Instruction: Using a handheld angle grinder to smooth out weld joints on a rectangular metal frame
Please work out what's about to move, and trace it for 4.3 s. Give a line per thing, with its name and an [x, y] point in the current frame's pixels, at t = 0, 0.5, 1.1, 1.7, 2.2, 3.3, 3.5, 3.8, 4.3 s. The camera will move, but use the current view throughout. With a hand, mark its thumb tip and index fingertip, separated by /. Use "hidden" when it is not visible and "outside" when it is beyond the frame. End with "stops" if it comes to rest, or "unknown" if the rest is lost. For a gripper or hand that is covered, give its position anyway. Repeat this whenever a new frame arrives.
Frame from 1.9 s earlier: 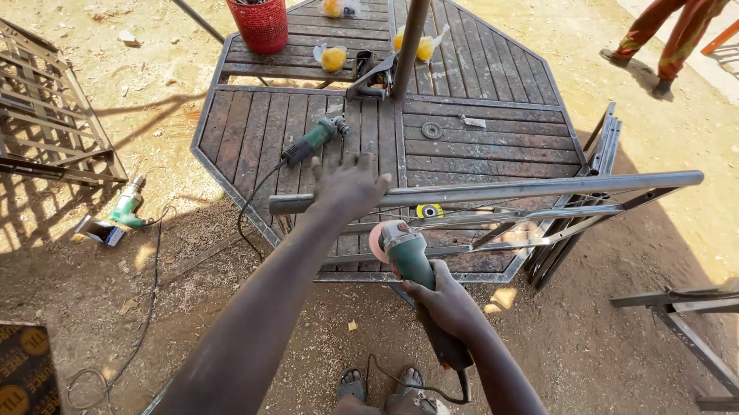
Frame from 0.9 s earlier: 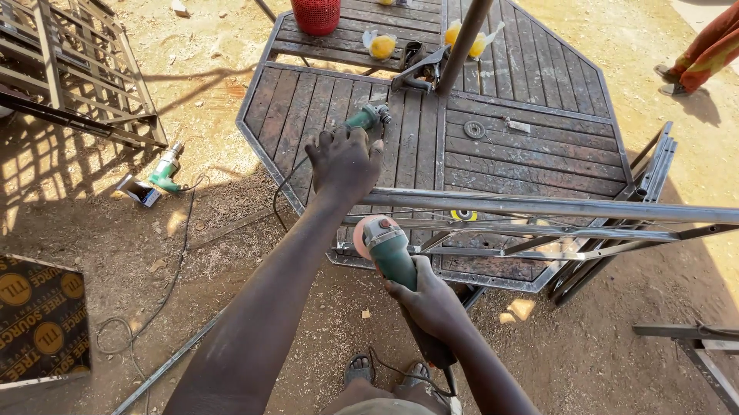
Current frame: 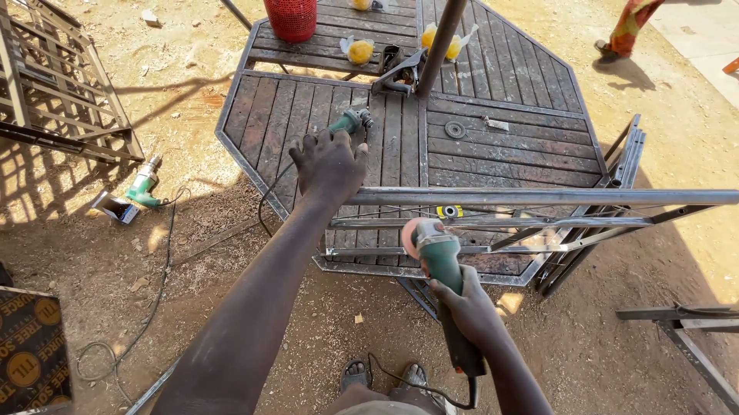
green angle grinder with pink disc: [447, 279] [502, 288] [474, 329] [396, 284] [387, 279] [389, 281] [372, 285] [381, 289] [369, 280]
rectangular welded metal frame: [502, 222] [494, 221] [505, 218] [512, 211] [515, 210] [492, 213] [487, 212] [480, 209] [465, 211]
left hand: [364, 148]/[345, 140] [364, 141]/[347, 139] [403, 221]/[377, 194] [387, 212]/[367, 195] [381, 208]/[369, 189] [382, 211]/[369, 191] [382, 208]/[369, 189] [382, 202]/[368, 188] [379, 198]/[370, 186]
right hand: [433, 284]/[446, 283] [488, 283]/[498, 287] [461, 332]/[467, 330] [382, 290]/[399, 288] [376, 280]/[390, 283] [378, 274]/[394, 283] [360, 282]/[375, 285] [367, 286]/[388, 290] [357, 288]/[377, 284]

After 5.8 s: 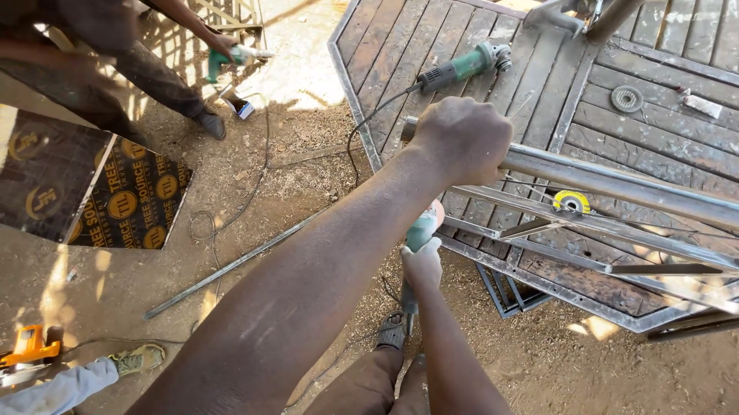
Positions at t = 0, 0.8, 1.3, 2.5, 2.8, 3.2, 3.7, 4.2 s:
green angle grinder with pink disc: [418, 240] [421, 232] [433, 243] [427, 247] [423, 255] [427, 256] [433, 251] [434, 250]
rectangular welded metal frame: [572, 219] [584, 207] [590, 203] [583, 191] [589, 189] [605, 188] [608, 195] [609, 202]
left hand: [487, 158]/[484, 151] [490, 146]/[487, 143] [487, 141]/[485, 137] [491, 140]/[481, 138] [494, 145]/[482, 133] [489, 142]/[478, 130] [490, 144]/[480, 132] [481, 149]/[476, 141]
right hand: [401, 251]/[425, 246] [409, 245]/[430, 237] [417, 259]/[439, 253] [434, 231]/[410, 240] [430, 244]/[408, 253] [425, 245]/[417, 256] [430, 236]/[423, 240] [425, 233]/[423, 239]

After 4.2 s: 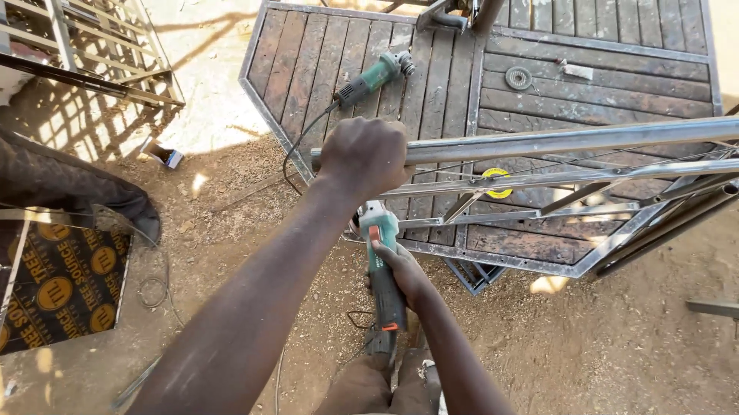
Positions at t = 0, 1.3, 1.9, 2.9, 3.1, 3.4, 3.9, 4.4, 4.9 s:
green angle grinder with pink disc: [382, 258] [384, 264] [384, 263] [443, 257] [456, 265] [503, 267] [488, 246] [495, 241] [511, 251]
rectangular welded metal frame: [508, 183] [538, 179] [537, 178] [571, 180] [573, 179] [572, 176] [579, 179] [576, 183] [568, 186]
left hand: [393, 161]/[388, 154] [406, 157]/[388, 148] [407, 163]/[388, 156] [415, 170]/[393, 160] [412, 170]/[392, 159] [412, 163]/[392, 158] [412, 172]/[392, 160] [413, 176]/[394, 166] [417, 178]/[395, 161]
right hand: [370, 245]/[371, 250] [377, 259]/[377, 262] [374, 262]/[378, 268] [429, 273]/[448, 259] [443, 284]/[457, 274] [491, 283]/[506, 275] [477, 265]/[494, 251] [484, 259]/[501, 246] [496, 259]/[512, 258]

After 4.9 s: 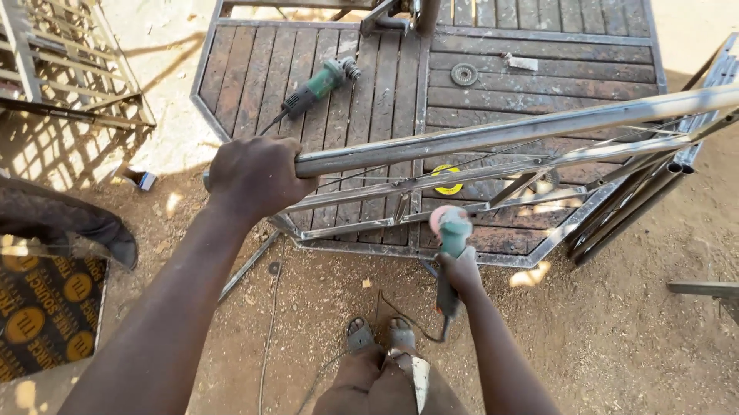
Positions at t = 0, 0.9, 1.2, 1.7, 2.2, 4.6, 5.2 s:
green angle grinder with pink disc: [451, 248] [506, 246] [565, 237] [556, 223] [581, 225] [715, 222] [711, 177]
rectangular welded metal frame: [462, 179] [531, 162] [556, 153] [547, 153] [549, 155] [506, 140] [501, 168]
left hand: [311, 182]/[293, 167] [594, 148]/[560, 124] [590, 132]/[559, 118] [591, 122]/[561, 111] [589, 126]/[557, 113] [451, 138]/[429, 127] [359, 172]/[354, 181]
right hand: [436, 257]/[455, 254] [497, 259]/[504, 250] [551, 252]/[562, 246] [551, 240]/[557, 234] [566, 231]/[580, 231] [686, 230]/[691, 212] [665, 199]/[704, 190]

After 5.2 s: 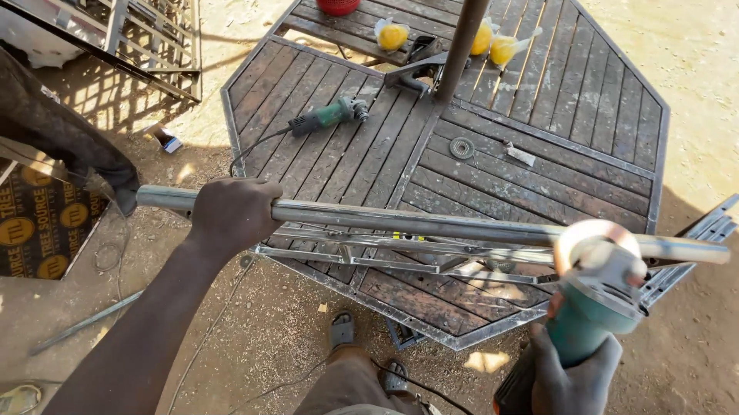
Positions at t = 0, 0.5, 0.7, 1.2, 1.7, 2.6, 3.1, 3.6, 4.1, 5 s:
green angle grinder with pink disc: [580, 323] [397, 324] [457, 351] [429, 367] outside outside [512, 400] [487, 344] [469, 341] [455, 353]
rectangular welded metal frame: [410, 244] [381, 262] [366, 265] [358, 277] [377, 295] [398, 209] [395, 186] [400, 212] [402, 213] [419, 229]
left hand: [275, 204]/[269, 210] [273, 222]/[270, 234] [278, 236]/[262, 247] [268, 253]/[259, 261] [266, 284]/[259, 284] [377, 161]/[361, 142] [388, 126]/[386, 112] [392, 157]/[391, 153] [366, 304]/[369, 294] [466, 368]/[468, 386]
right hand: [532, 327]/[576, 333] [367, 357]/[415, 329] [413, 350]/[466, 356] [393, 376]/[445, 363] outside outside [499, 395]/[492, 405] [470, 345]/[477, 355] [453, 357]/[474, 350] [448, 375]/[467, 371]

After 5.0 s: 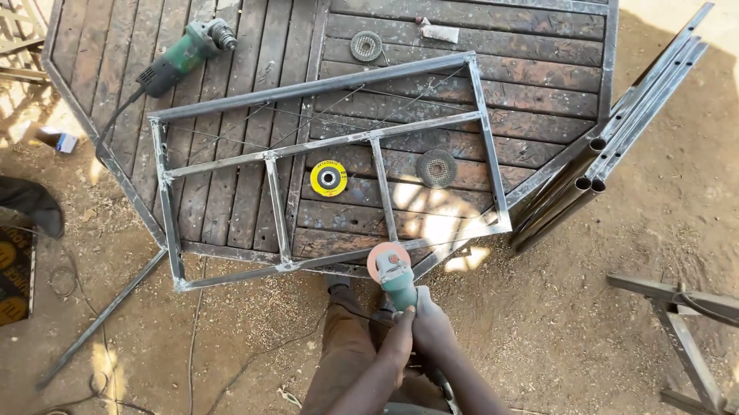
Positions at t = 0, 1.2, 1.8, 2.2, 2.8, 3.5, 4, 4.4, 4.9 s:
green angle grinder with pink disc: [401, 290] [513, 274] [506, 277] [392, 287] [292, 303] [284, 313] [231, 311] [203, 306] [180, 310]
left hand: [410, 306]/[421, 318] [360, 282]/[353, 272] [466, 327]/[462, 341] [402, 308]/[397, 323] [294, 328]/[309, 334] [272, 328]/[295, 339] [219, 329]/[248, 327] [190, 326]/[223, 324] [172, 325]/[208, 322]
right hand: [396, 316]/[416, 305] [490, 287]/[515, 282] [485, 288]/[509, 283] [383, 304]/[401, 298] [296, 315]/[303, 326] [302, 329]/[310, 331] [248, 326]/[258, 327] [214, 325]/[226, 322] [186, 327]/[201, 320]

